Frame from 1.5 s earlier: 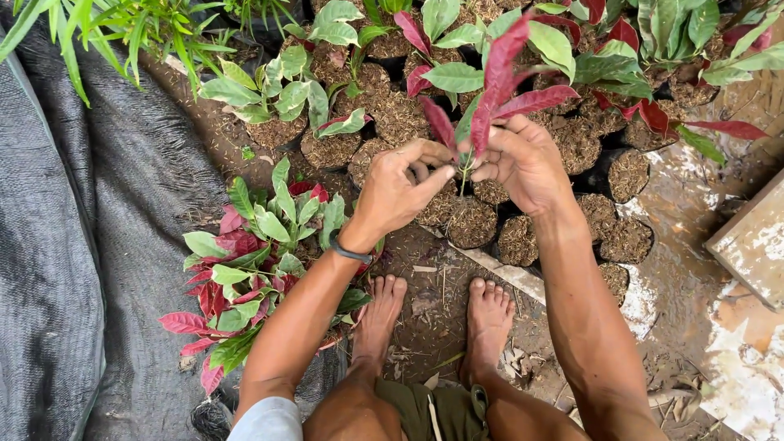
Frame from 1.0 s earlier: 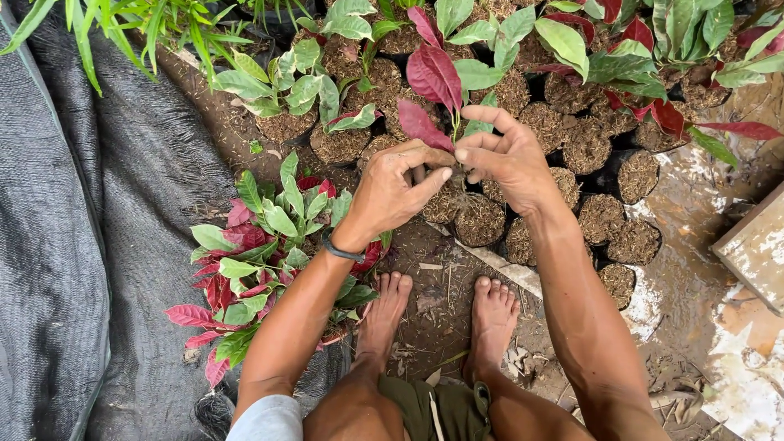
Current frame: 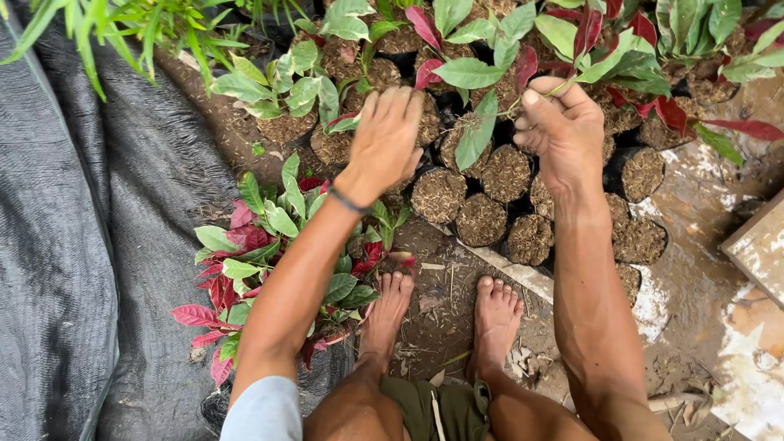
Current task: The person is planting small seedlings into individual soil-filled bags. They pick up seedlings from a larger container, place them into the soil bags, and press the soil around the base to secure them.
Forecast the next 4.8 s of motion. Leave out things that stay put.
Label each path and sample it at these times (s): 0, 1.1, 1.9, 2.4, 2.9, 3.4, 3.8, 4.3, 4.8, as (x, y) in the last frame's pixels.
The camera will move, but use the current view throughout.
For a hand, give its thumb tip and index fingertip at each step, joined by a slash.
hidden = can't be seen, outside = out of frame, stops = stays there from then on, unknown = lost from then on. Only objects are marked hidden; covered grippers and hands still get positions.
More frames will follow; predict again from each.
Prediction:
seedling with long green and red leaves: (582, 59) (565, 58) (492, 53) (485, 62) (465, 61) (394, 78) (405, 88) (433, 94) (401, 88)
left hand: (416, 146)/(418, 95) (401, 132)/(402, 136) (396, 133)/(401, 140) (401, 136)/(410, 140) (405, 123)/(410, 135) (407, 135)/(394, 87) (415, 126)/(413, 116) (381, 130)/(411, 87) (368, 150)/(367, 133)
right hand: (523, 97)/(531, 84) (509, 96)/(519, 85) (458, 88)/(473, 98) (455, 99)/(468, 105) (436, 99)/(447, 106) (406, 114)/(398, 107) (424, 149)/(439, 141) (426, 154)/(416, 164) (401, 239)/(398, 250)

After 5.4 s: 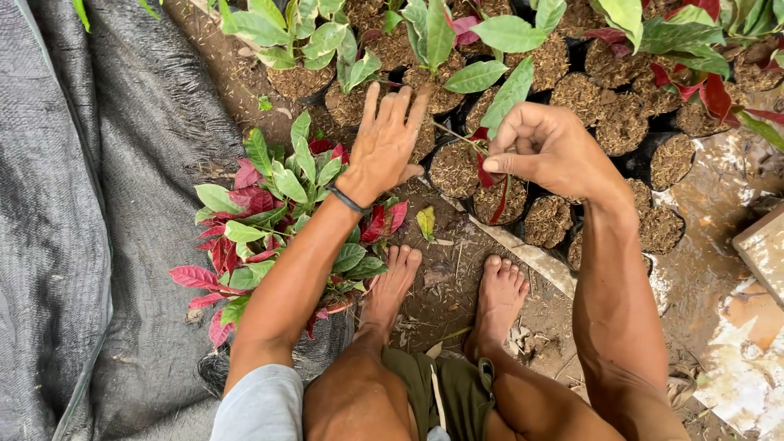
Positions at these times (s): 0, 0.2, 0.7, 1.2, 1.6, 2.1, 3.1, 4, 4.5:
small seedling with few green and red leaves: (486, 165) (497, 165) (518, 184) (511, 107) (474, 100) (426, 111) (394, 131) (384, 128) (384, 128)
left hand: (420, 171)/(423, 96) (422, 171)/(424, 88) (404, 158)/(421, 101) (397, 152)/(400, 142) (389, 153)/(395, 159) (415, 163)/(415, 118) (395, 112)/(404, 120) (334, 105)/(325, 71) (422, 131)/(423, 120)
right hand: (489, 169)/(493, 153) (497, 168)/(506, 155) (522, 148)/(501, 125) (488, 96)/(478, 88) (462, 105)/(455, 106) (438, 117)/(424, 115) (450, 144)/(431, 152) (393, 210)/(360, 214) (403, 208)/(373, 216)

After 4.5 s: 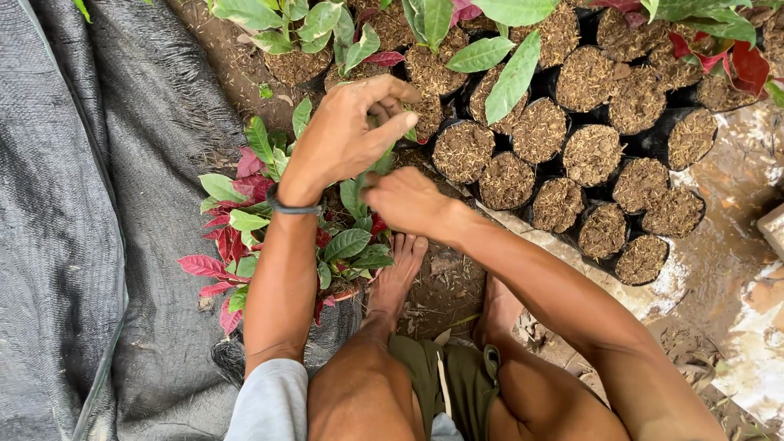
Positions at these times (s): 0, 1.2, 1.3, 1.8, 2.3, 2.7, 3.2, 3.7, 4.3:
seedling with broad green and red leaves: (361, 196) (320, 231) (339, 223) (442, 175) (728, 72) (760, 82) (746, 85) (703, 78) (652, 78)
left hand: (414, 115)/(416, 103) (338, 268)/(326, 271) (338, 266)/(329, 269) (442, 190)/(429, 182) (521, 189)/(541, 169) (485, 116)/(533, 66) (479, 106)/(521, 51) (490, 117)/(504, 95) (469, 102)/(477, 80)
right hand: (402, 196)/(372, 204) (339, 216)/(328, 207) (349, 209)/(341, 198) (456, 225)/(436, 190) (645, 84)/(657, 89) (671, 85)/(673, 81) (661, 89)/(663, 84) (620, 98)/(623, 95) (583, 88)/(585, 84)

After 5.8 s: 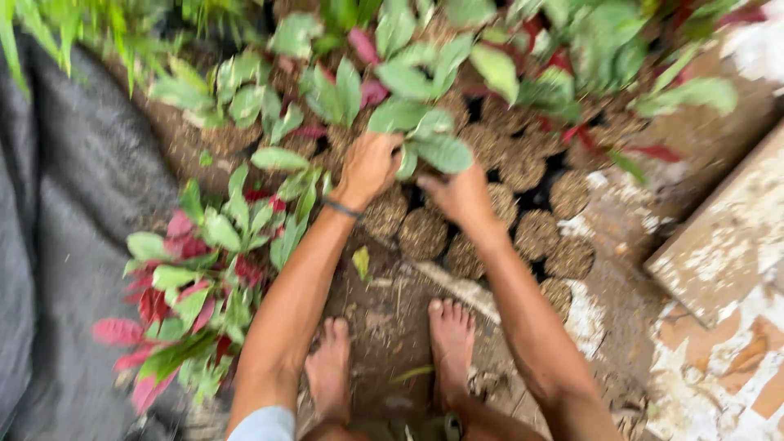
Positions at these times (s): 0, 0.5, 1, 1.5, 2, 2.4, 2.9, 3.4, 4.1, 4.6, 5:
seedling with narrow green and red leaves: hidden hidden hidden (281, 310) (279, 309) (344, 214) (405, 194) (400, 192) (398, 184) (467, 201) (499, 193)
left hand: (402, 155)/(400, 151) (399, 172)/(402, 162) (366, 174)/(366, 150) (239, 178)/(231, 175) (248, 191)/(243, 174) (298, 221)/(307, 196) (366, 207)/(373, 193) (369, 213)/(377, 198) (380, 217)/(378, 200) (371, 218)/(362, 191) (373, 202)/(376, 189)
right hand: (413, 181)/(429, 147) (421, 171)/(425, 155) (367, 245)/(370, 245) (265, 292)/(271, 294) (287, 311)/(284, 316) (354, 221)/(358, 213) (442, 179)/(429, 173) (399, 224)/(389, 215) (394, 228)/(391, 211) (435, 229)/(439, 222) (464, 212)/(466, 210)

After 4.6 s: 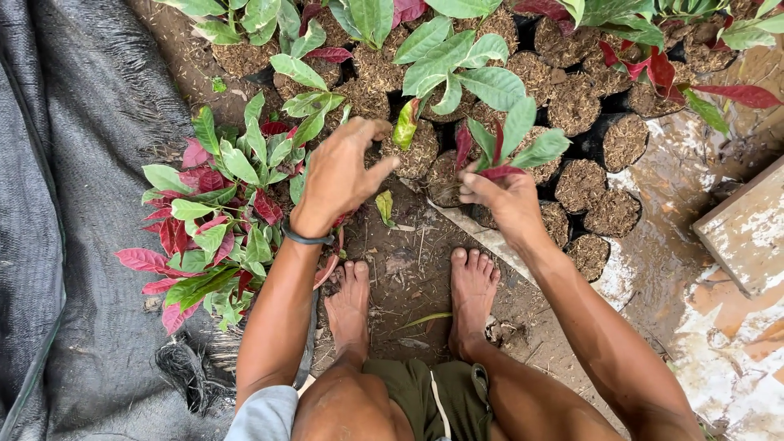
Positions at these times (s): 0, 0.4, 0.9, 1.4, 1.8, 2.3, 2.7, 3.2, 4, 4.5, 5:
seedling with narrow green and red leaves: (505, 147) (544, 139) (509, 129) (541, 132) (548, 127) (525, 127) (515, 136) (496, 134) (422, 115) (418, 127) (412, 115)
left hand: (395, 162)/(386, 131) (398, 144)/(401, 129) (408, 165)/(421, 109) (412, 166)/(429, 116) (393, 169)/(406, 153) (397, 149)/(398, 149) (400, 153)/(401, 152) (395, 155)/(395, 155) (409, 164)/(402, 125) (402, 162)/(390, 156) (384, 169)/(381, 115)
right hand: (465, 177)/(470, 170) (499, 159)/(502, 157) (494, 161)/(484, 130) (498, 151)/(497, 133) (500, 146)/(503, 132) (467, 150)/(470, 139) (456, 155)/(465, 148) (448, 153)/(457, 146) (399, 164)/(404, 145) (410, 150)/(426, 143) (365, 221)/(368, 222)

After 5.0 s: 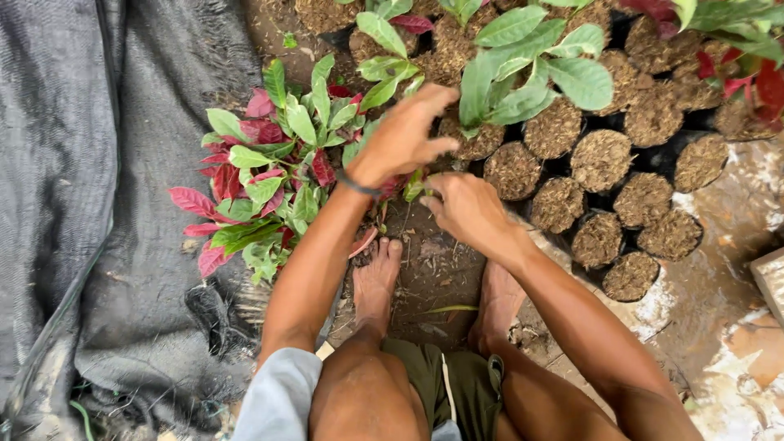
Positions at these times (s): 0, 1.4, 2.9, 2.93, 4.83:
seedling with large green and red leaves: hidden (316, 144) outside outside (705, 102)
left hand: (460, 147)/(460, 94) (351, 148)/(348, 149) (590, 90)/(655, 51) (592, 88)/(657, 48) (614, 117)/(603, 91)
right hand: (425, 199)/(427, 200) (416, 160)/(420, 148) (768, 99)/(758, 93) (764, 97)/(754, 92) (656, 92)/(651, 99)

